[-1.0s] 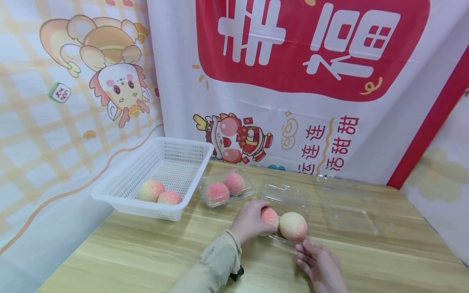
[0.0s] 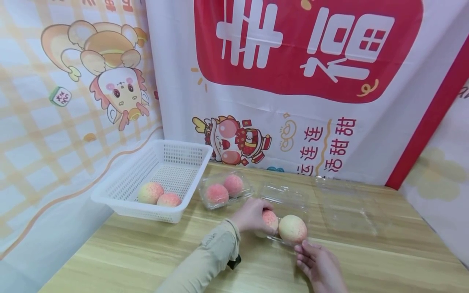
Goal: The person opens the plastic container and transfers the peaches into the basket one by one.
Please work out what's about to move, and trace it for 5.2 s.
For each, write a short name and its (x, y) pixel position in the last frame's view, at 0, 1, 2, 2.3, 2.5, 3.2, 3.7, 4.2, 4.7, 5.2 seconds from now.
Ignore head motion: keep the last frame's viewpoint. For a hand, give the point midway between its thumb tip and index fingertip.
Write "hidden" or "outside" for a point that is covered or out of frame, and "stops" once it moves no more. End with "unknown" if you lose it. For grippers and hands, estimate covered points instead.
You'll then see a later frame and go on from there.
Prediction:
pink and yellow peach: (267, 223) (267, 224) (269, 212) (264, 211) (263, 210) (253, 204) (250, 198) (238, 158) (172, 157) (130, 173)
left hand: (271, 222) (270, 227) (272, 204) (264, 201) (261, 199) (251, 194) (246, 188) (233, 149) (171, 148) (132, 164)

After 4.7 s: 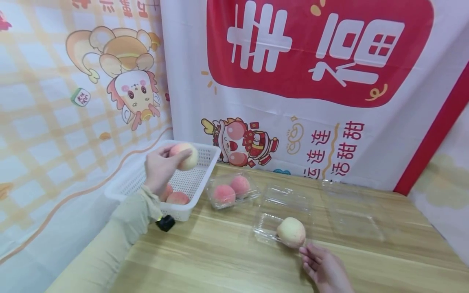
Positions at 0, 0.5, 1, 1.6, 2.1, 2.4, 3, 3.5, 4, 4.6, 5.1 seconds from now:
pink and yellow peach: (184, 156) (143, 172) (139, 182) (140, 192) (148, 191) stops
left hand: (182, 148) (144, 162) (140, 174) (144, 173) (167, 160) (199, 160) (263, 204) (278, 212) (290, 218) (292, 224) (294, 228)

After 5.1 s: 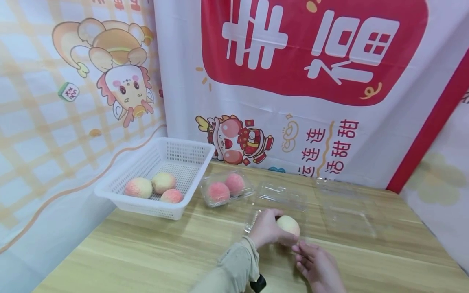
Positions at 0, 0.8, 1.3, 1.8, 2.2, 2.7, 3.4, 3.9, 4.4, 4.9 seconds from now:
pink and yellow peach: (287, 230) (288, 230) (288, 230) (288, 230) (288, 230) (288, 227) (288, 219) (286, 213) (269, 205) (240, 188)
left hand: (288, 226) (288, 227) (290, 228) (289, 229) (290, 228) (287, 221) (284, 211) (281, 205) (264, 197) (234, 182)

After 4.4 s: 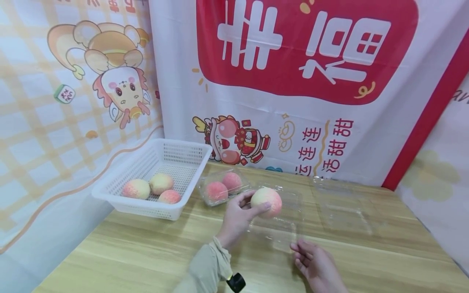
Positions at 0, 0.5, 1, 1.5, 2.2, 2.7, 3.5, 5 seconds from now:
pink and yellow peach: (266, 203) (237, 187) (198, 172) (162, 170) (155, 184) (150, 192) (146, 196) (146, 196)
left hand: (261, 196) (231, 182) (193, 167) (158, 163) (152, 178) (157, 175) (202, 173) (247, 217)

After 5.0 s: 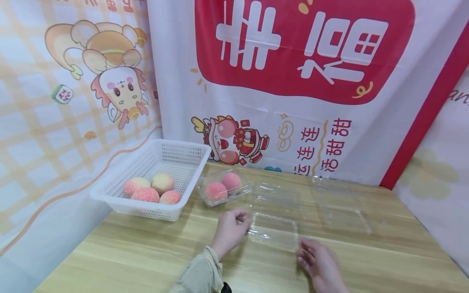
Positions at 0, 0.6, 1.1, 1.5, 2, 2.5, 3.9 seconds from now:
clear plastic clamshell container: (275, 216) (275, 217) (276, 217) (283, 204) (288, 191) (290, 193) (297, 196)
left hand: (246, 217) (246, 219) (249, 217) (257, 200) (262, 187) (270, 194) (215, 203)
right hand: (298, 238) (302, 236) (306, 234) (312, 220) (312, 202) (322, 198) (265, 176)

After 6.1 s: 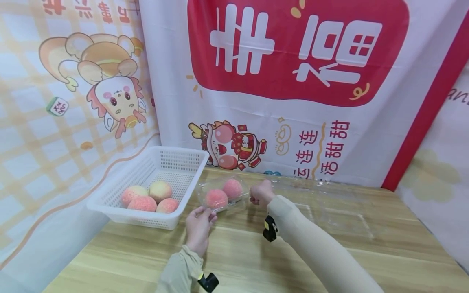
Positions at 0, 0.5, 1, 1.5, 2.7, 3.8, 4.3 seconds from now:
clear plastic container with two pink peaches: (224, 195) (225, 194) (226, 193) (228, 190) (235, 187) (249, 212) (243, 222)
left hand: (205, 207) (205, 207) (206, 207) (206, 205) (206, 201) (214, 220) (211, 226)
right hand: (251, 194) (251, 194) (253, 192) (254, 190) (260, 195) (276, 229) (268, 239)

